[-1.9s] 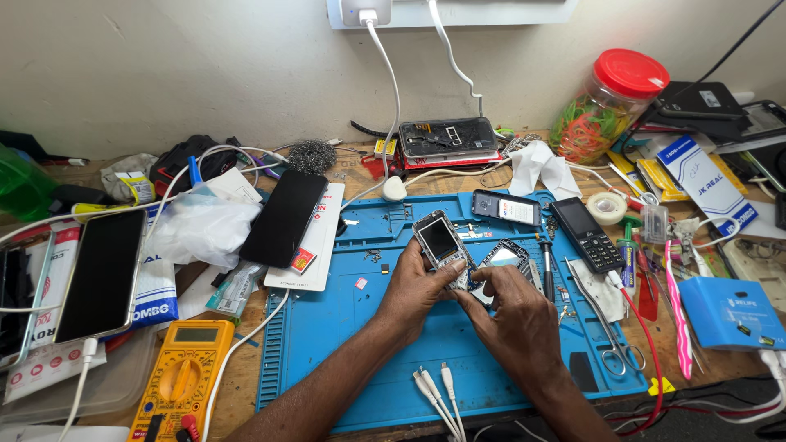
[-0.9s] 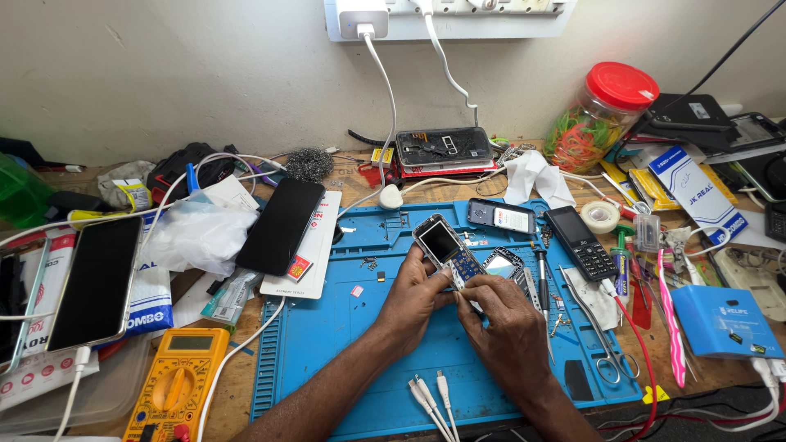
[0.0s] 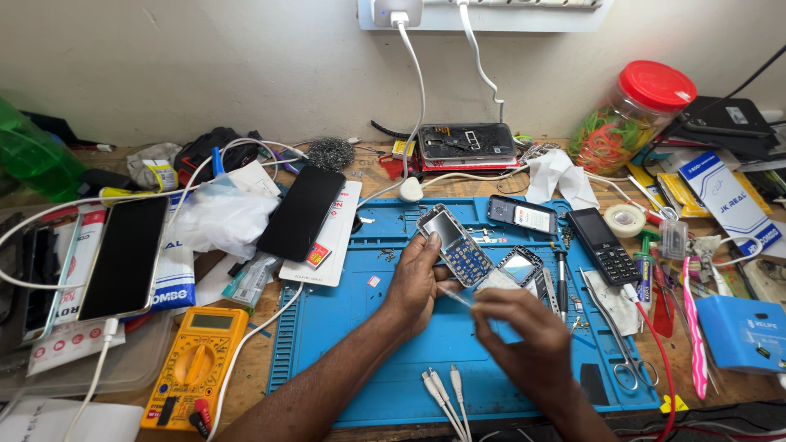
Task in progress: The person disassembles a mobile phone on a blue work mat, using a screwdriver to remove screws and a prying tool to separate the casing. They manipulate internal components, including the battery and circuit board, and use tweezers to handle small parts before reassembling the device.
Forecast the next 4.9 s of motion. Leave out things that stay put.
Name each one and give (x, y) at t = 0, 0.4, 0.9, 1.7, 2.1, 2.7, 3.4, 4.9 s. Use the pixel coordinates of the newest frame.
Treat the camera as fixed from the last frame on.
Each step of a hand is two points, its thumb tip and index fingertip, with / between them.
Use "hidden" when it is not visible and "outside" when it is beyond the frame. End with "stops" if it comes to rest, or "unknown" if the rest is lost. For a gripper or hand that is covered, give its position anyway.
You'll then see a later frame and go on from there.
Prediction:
opened keypad phone with screen and blue circuit board: (456, 246) (452, 293) (461, 261) (471, 181) (465, 235) (463, 241) (464, 240) (482, 258)
translucent keypad dome sheet: (457, 297) (533, 32) outside hidden hidden hidden hidden hidden
white multi-head charging cable: (456, 415) (456, 415) (456, 415) (456, 415) (456, 415) (448, 394) (458, 411) (523, 381)
left hand: (431, 235)/(451, 238) (449, 275)/(457, 276) (463, 255)/(463, 239) (474, 203)/(462, 166) (468, 250)/(456, 217) (469, 256)/(454, 225) (476, 264)/(449, 218) (494, 282)/(474, 251)
right hand: (473, 320)/(480, 309) (547, 68)/(549, 74) outside (479, 348)/(480, 328) (448, 381)/(456, 369) (448, 405)/(447, 379) (474, 391)/(462, 350) (502, 320)/(504, 307)

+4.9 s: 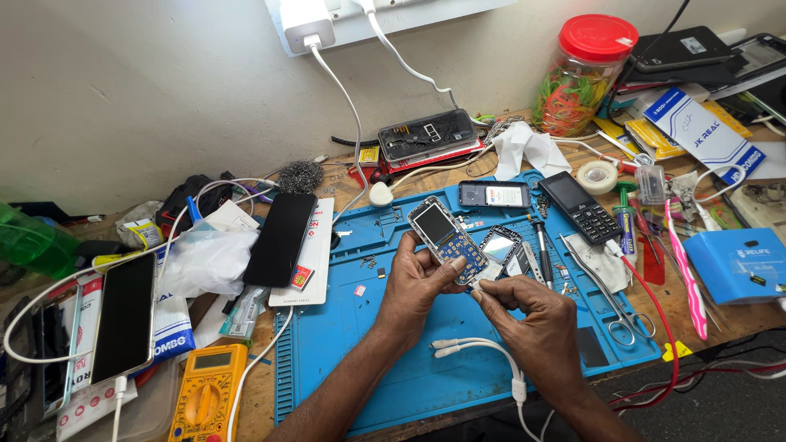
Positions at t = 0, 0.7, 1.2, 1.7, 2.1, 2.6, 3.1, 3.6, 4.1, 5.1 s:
opened keypad phone with screen and blue circuit board: (448, 241) (447, 238) (444, 240) (441, 236) (442, 223) (453, 232) (447, 227) (436, 225) stops
white multi-head charging cable: (506, 356) (506, 349) (494, 338) (496, 336) (488, 319) (484, 313) (478, 310) (482, 309) (483, 319) (486, 327)
left hand: (461, 262)/(441, 235) (468, 267)/(445, 230) (467, 274)/(452, 237) (455, 254)/(452, 246) (450, 245)/(454, 239) (451, 241)/(455, 241) (451, 242)/(449, 231) (456, 246)/(442, 225) (454, 250)/(435, 224) (455, 253)/(439, 226)
right hand: (478, 298)/(479, 285) (480, 295)/(481, 281) (479, 299)/(479, 284) (481, 299)/(486, 279) (477, 295)/(482, 272) (472, 285)/(475, 263) (468, 282)/(470, 262) (474, 280)/(476, 263) (472, 283)/(476, 264) (470, 286)/(473, 267)

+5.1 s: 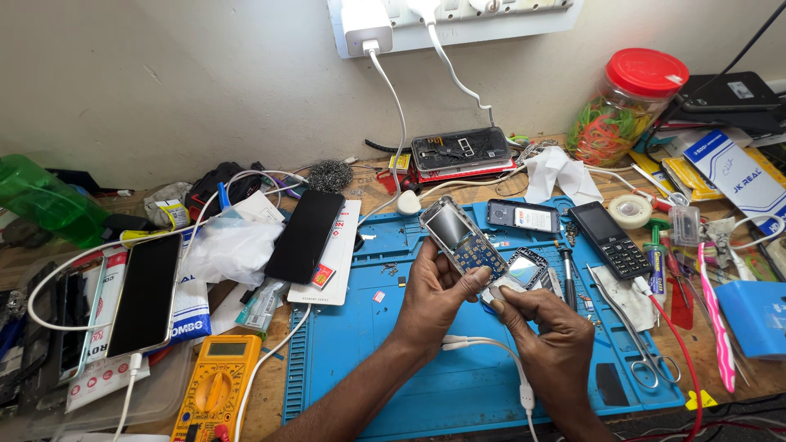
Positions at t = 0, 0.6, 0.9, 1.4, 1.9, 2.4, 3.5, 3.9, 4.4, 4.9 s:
opened keypad phone with screen and blue circuit board: (463, 242) (475, 255) (492, 261) (495, 279) (499, 287) (495, 287) (501, 294) (500, 262) (512, 274) (475, 311)
white multi-head charging cable: (511, 354) (538, 367) (544, 367) (550, 376) (569, 409) (569, 413) (553, 410) (538, 375) (533, 391) outside
left hand: (485, 273)/(468, 243) (477, 269)/(476, 260) (479, 268)/(467, 260) (499, 301)/(499, 285) (502, 305)/(503, 287) (500, 300)/(495, 287) (491, 296)/(497, 293) (504, 318)/(517, 310) (482, 270)/(481, 248) (464, 347)/(468, 319)
right hand: (495, 308)/(499, 289) (503, 293)/(501, 264) (512, 297)/(510, 269) (518, 309)/(514, 277) (531, 322)/(533, 292) (525, 314)/(525, 292) (540, 327)/(516, 292) (553, 296)/(541, 268) (540, 312)/(536, 283) (479, 379)/(477, 346)

